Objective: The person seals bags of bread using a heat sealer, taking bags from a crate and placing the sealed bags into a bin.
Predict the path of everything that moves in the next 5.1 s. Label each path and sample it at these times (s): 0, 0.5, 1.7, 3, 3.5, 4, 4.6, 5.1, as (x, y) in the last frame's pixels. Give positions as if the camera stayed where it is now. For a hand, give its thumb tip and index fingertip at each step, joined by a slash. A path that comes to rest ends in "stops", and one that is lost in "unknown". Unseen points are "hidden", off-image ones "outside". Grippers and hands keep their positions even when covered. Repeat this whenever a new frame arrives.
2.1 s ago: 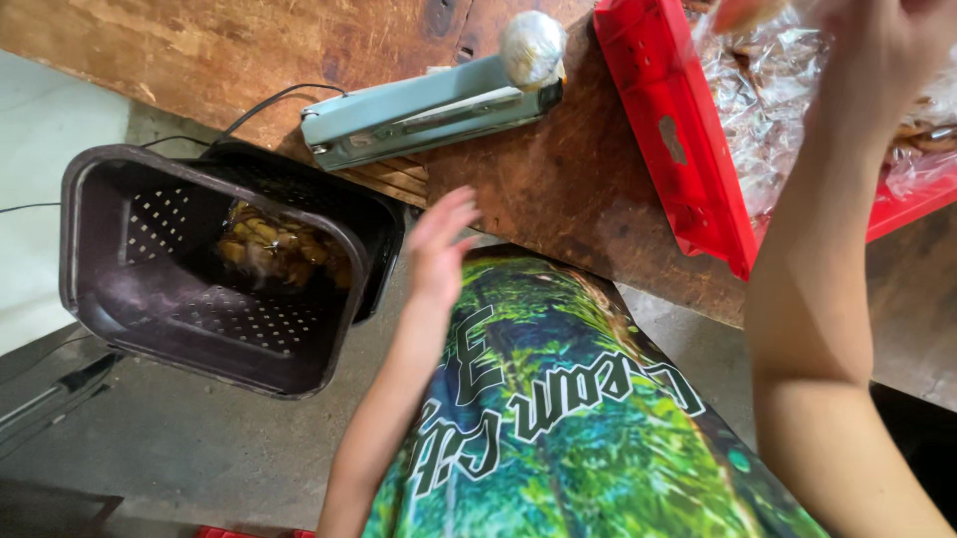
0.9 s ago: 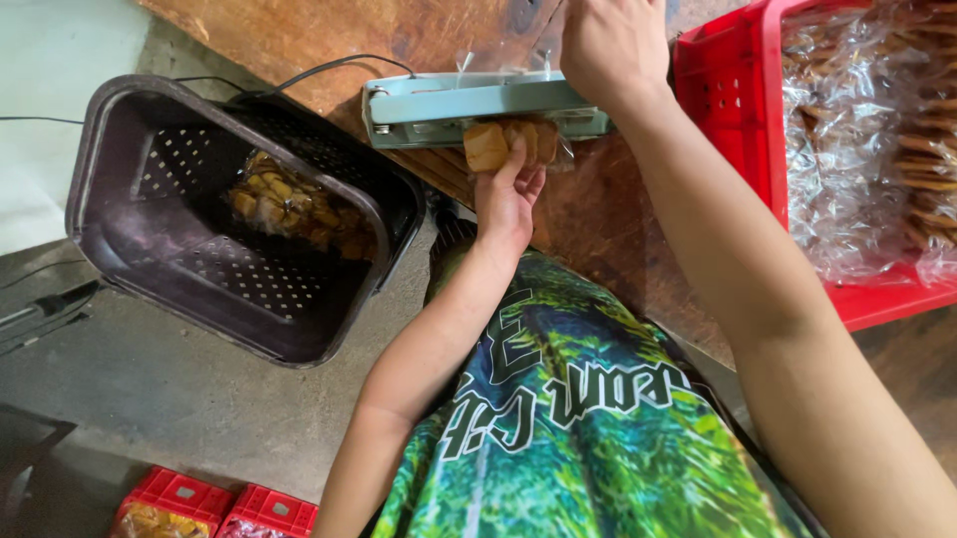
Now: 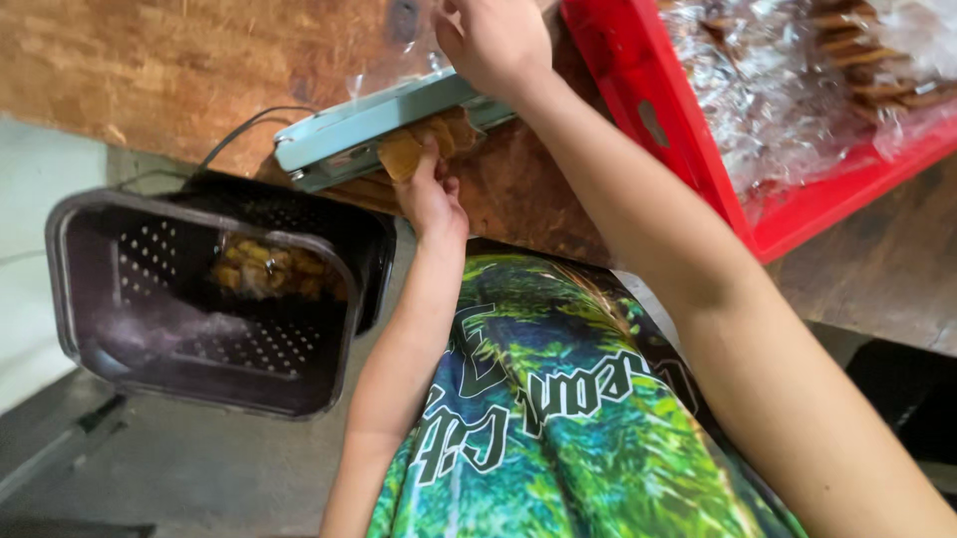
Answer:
clear bag of bread: (423, 140) (259, 254) hidden hidden hidden hidden hidden hidden
clear bag of bread: hidden hidden (596, 204) (438, 149) (426, 143) (281, 308) hidden hidden
clear bag of bread: hidden hidden hidden hidden hidden hidden (798, 172) (490, 155)
left hand: (435, 140)/(418, 137) (294, 267)/(301, 264) (577, 201)/(573, 177) (436, 153)/(427, 151) (430, 139)/(424, 132) (304, 307)/(316, 306) (560, 209)/(584, 195) (493, 153)/(485, 142)
right hand: (447, 25)/(456, 7) (907, 119)/outside (668, 208)/(671, 186) (455, 23)/(459, 3) (465, 20)/(479, 13) outside/(938, 83) (890, 162)/(916, 161) (610, 73)/(620, 54)

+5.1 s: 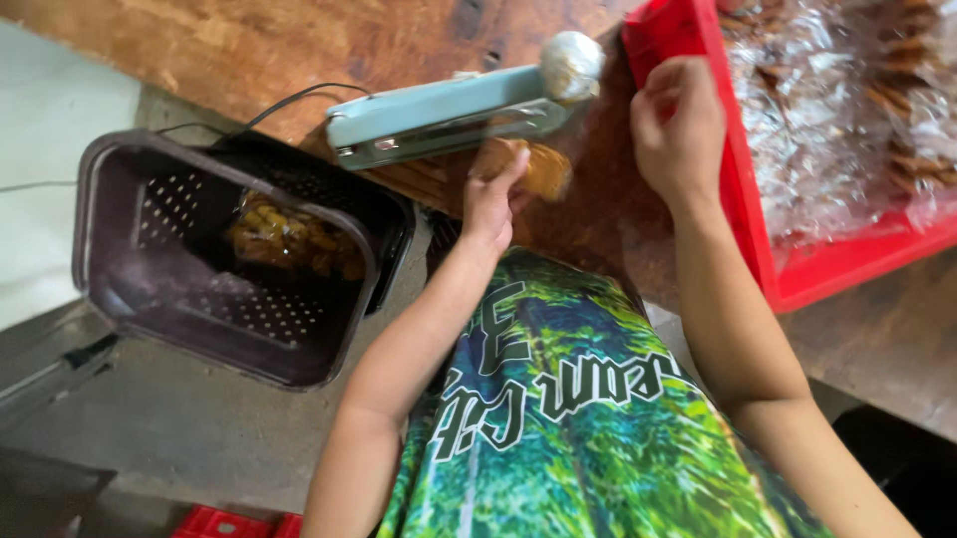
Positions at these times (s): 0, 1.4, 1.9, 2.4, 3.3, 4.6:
light blue heat sealer: (455, 115) (451, 113) (485, 117) stops
clear bag of bread: (520, 161) (457, 131) (298, 261) hidden hidden hidden
clear bag of bread: hidden hidden hidden (929, 146) (585, 166) (497, 145)
left hand: (523, 160)/(517, 150) (468, 136)/(447, 128) (319, 275)/(335, 261) (509, 201)/(533, 189) (575, 161)/(574, 151) (493, 154)/(493, 149)
right hand: (650, 96)/(663, 80) (525, 14)/(539, 33) outside outside (632, 79)/(640, 87) (549, 21)/(554, 3)

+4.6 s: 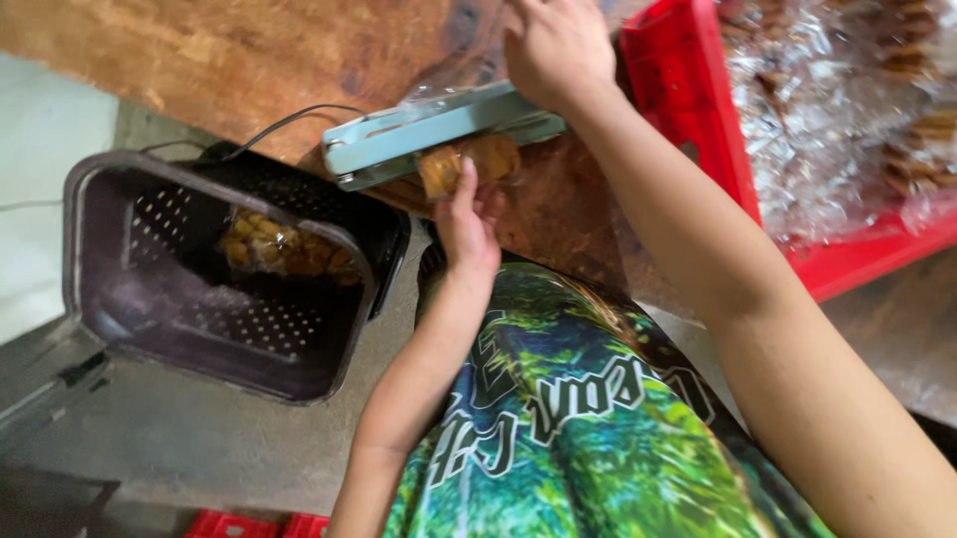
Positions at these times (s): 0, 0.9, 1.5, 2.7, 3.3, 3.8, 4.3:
light blue heat sealer: (449, 130) (465, 131) (465, 131) (465, 127) (459, 124) (474, 120) (474, 120)
clear bag of bread: hidden hidden (646, 224) (477, 153) (479, 144) (363, 250) (310, 280)
clear bag of bread: hidden hidden (857, 99) (857, 99) (857, 99) (848, 84) (904, 111)
left hand: (462, 167)/(464, 159) (362, 258)/(383, 242) (602, 213)/(610, 188) (479, 170)/(475, 164) (481, 152)/(480, 157) (377, 266)/(378, 275) (592, 227)/(604, 184)
right hand: (510, 25)/(514, 5) outside (735, 174)/(708, 168) (526, 28)/(521, 9) (519, 27)/(532, 11) (801, 78)/(918, 49) outside

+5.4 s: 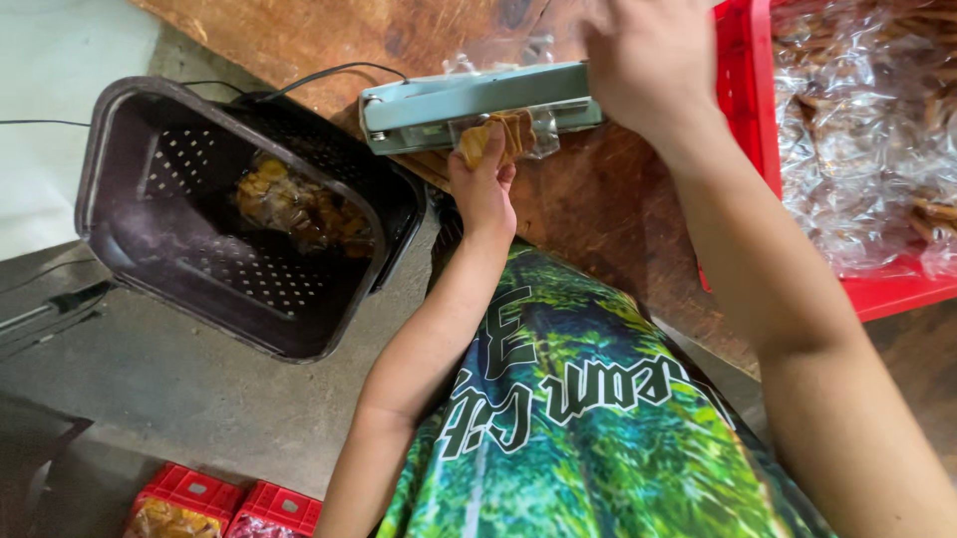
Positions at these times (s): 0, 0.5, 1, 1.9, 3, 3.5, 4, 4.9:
light blue heat sealer: (490, 108) (482, 108) (487, 108) (516, 108) (516, 108) (503, 96) (504, 94) (548, 101)
clear bag of bread: hidden hidden hidden hidden (554, 142) (507, 131) (509, 132) (288, 237)
left hand: (494, 134)/(480, 137) (492, 141)/(480, 137) (508, 138)/(477, 137) (473, 220)/(480, 195) (552, 139)/(538, 129) (496, 136)/(482, 133) (498, 136)/(485, 134) (357, 240)/(372, 229)
right hand: (601, 30)/(604, 5) (557, 19)/(562, 14) (549, 26)/(566, 21) outside (732, 52)/(761, 44) (580, 9)/(573, 5) (576, 7)/outside (942, 250)/outside

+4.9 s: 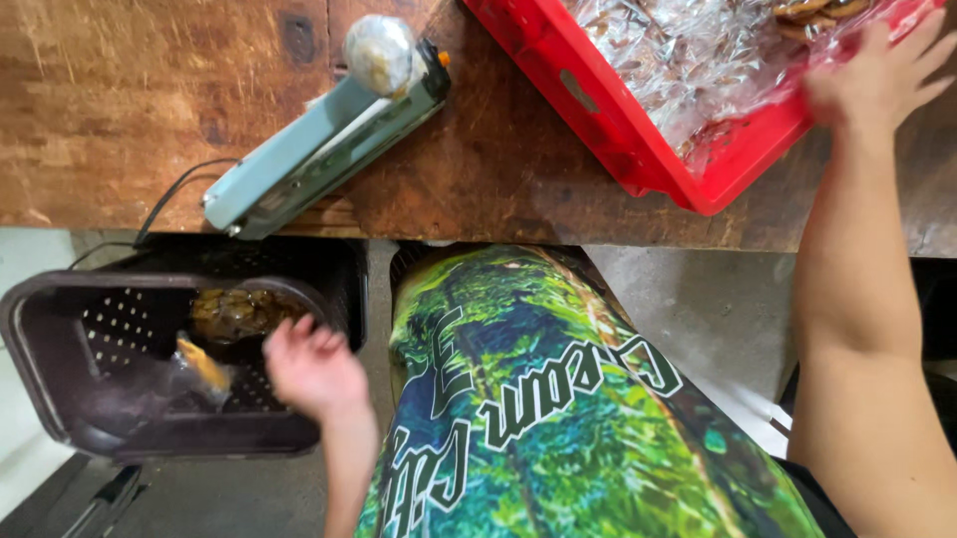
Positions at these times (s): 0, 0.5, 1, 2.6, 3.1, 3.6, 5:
light blue heat sealer: (329, 149) (329, 149) (329, 149) (341, 137) (344, 140) (344, 140) (346, 127)
clear bag of bread: hidden (694, 110) (474, 151) (368, 156) (435, 208) hidden hidden
clear bag of bread: hidden hidden hidden hidden hidden (639, 47) (391, 147)
left hand: (270, 338)/(284, 319) (548, 207)/(521, 123) (465, 151)/(451, 138) (370, 148)/(348, 147) (439, 230)/(407, 207) (408, 227)/(415, 193) (396, 158)/(390, 155)
right hand: (841, 56)/(869, 34) (738, 146)/(734, 117) (493, 86)/(509, 87) (370, 21)/(374, 18) unknown

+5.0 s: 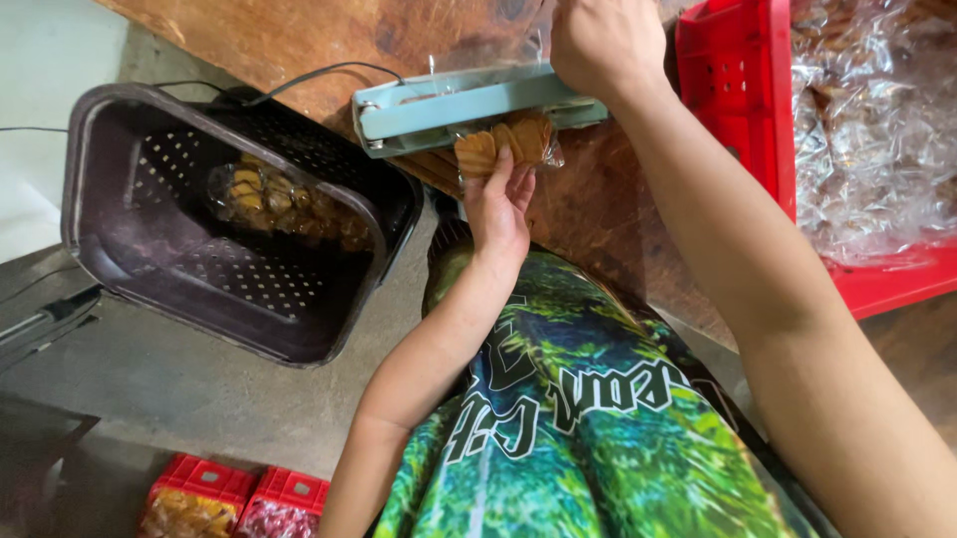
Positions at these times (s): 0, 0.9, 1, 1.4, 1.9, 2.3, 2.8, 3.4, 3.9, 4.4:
light blue heat sealer: (486, 109) (511, 114) (511, 114) (511, 114) (511, 114) (511, 114) (503, 107) (495, 101) (507, 99) (507, 99)
clear bag of bread: (504, 142) (554, 171) (487, 230) hidden hidden hidden hidden hidden hidden hidden
clear bag of bread: hidden hidden hidden hidden (648, 206) (530, 132) (499, 130) (500, 128) (350, 219) hidden
left hand: (505, 156)/(498, 147) (535, 185)/(525, 158) (472, 257)/(469, 212) (337, 259)/(363, 244) (625, 211)/(635, 177) (523, 139)/(516, 128) (489, 141)/(481, 134) (509, 130)/(481, 127) (357, 236)/(343, 220) (605, 210)/(623, 187)

